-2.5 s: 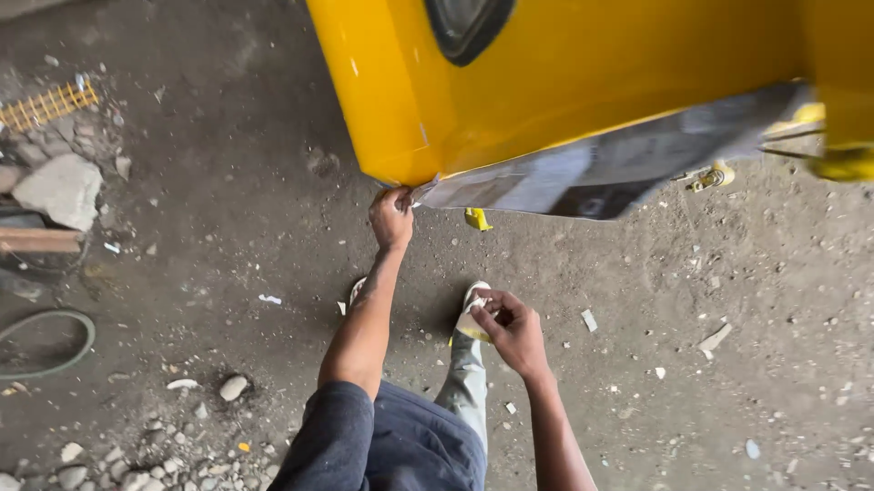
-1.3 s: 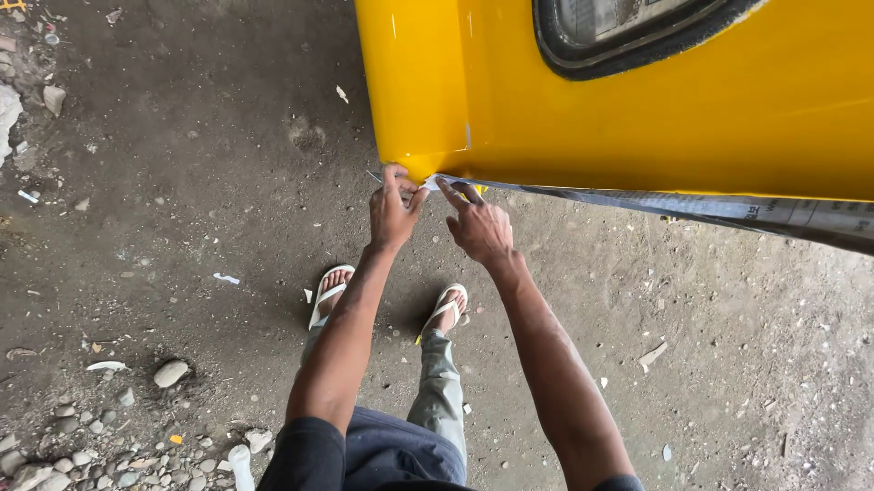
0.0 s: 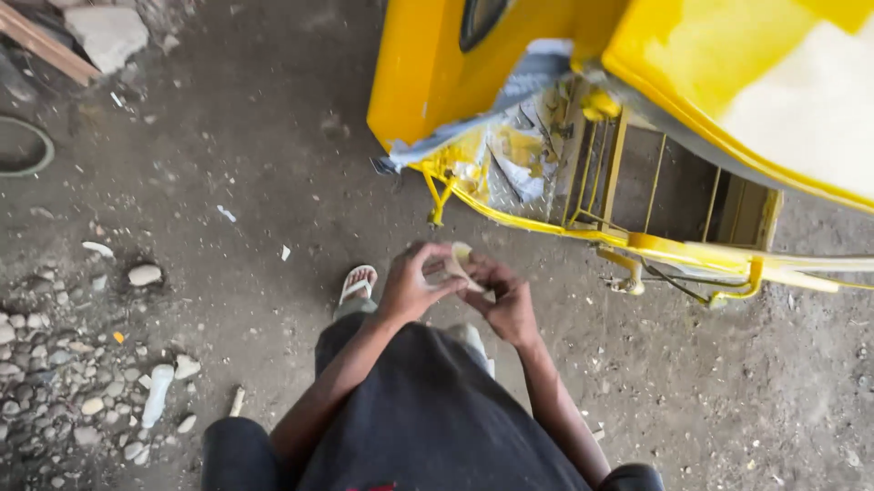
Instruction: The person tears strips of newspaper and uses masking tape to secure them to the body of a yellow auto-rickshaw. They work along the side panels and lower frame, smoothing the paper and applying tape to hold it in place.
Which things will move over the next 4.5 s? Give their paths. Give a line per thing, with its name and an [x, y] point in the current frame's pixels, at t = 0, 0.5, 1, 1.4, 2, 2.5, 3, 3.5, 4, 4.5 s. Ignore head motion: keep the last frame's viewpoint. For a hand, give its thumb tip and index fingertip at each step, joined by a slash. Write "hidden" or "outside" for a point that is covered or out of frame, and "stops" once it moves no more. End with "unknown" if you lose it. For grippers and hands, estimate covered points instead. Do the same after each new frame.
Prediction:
masking tape roll: [463, 266] [587, 312] [541, 464] [680, 360] [677, 356] [672, 355] [655, 350] [638, 311] [543, 254] [516, 246]
small piece of masking tape: hidden hidden hidden hidden hidden hidden hidden hidden [416, 206] [392, 167]
left hand: [465, 290]/[451, 260] [596, 339]/[585, 333] outside [717, 423]/[693, 388] [692, 403]/[677, 384] [683, 393]/[664, 383] [652, 368]/[639, 358] [630, 345]/[628, 340] [427, 209]/[419, 203] [401, 167]/[397, 165]
right hand: [463, 298]/[468, 269] [585, 341]/[590, 299] [568, 478]/[534, 456] [662, 388]/[655, 352] [669, 393]/[658, 363] [662, 387]/[646, 355] [648, 381]/[633, 352] [635, 337]/[623, 315] [556, 240]/[550, 249] [523, 234]/[525, 254]

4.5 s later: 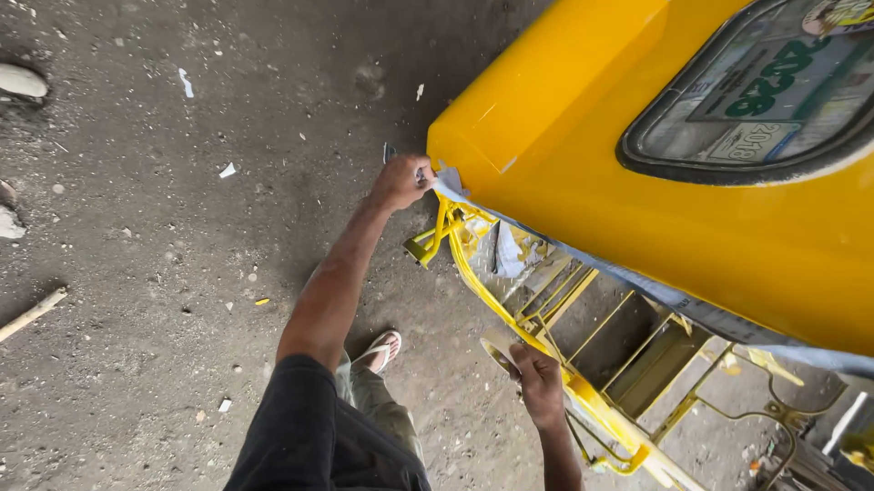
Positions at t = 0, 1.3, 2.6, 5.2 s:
masking tape roll: [501, 355] [514, 421] outside outside
left hand: [432, 182]/[429, 177] [469, 370]/[459, 356] outside outside
right hand: [517, 348]/[505, 367] [521, 429]/[516, 425] outside outside

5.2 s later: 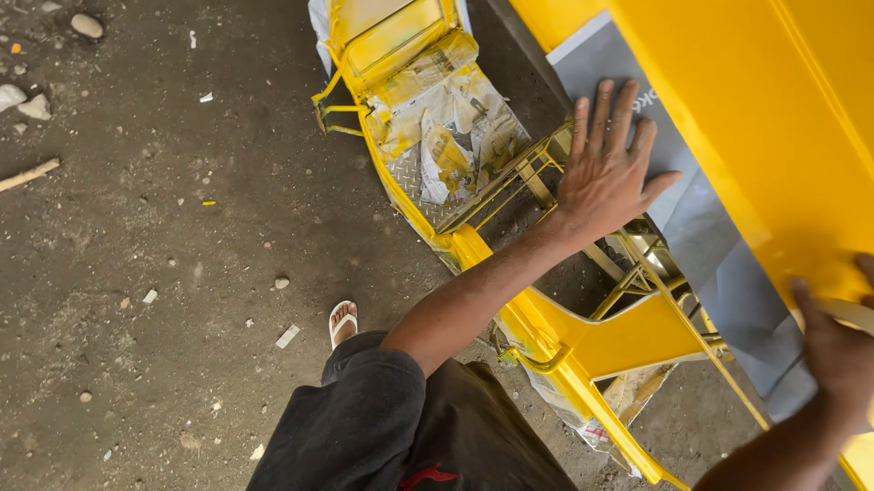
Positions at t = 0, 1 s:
masking tape roll: [847, 316] [831, 338]
grey paper strip with white lettering: [690, 211] [785, 229]
left hand: [673, 171]/[640, 127] [711, 205]/[700, 132]
right hand: [797, 288]/[842, 268] [757, 288]/[777, 270]

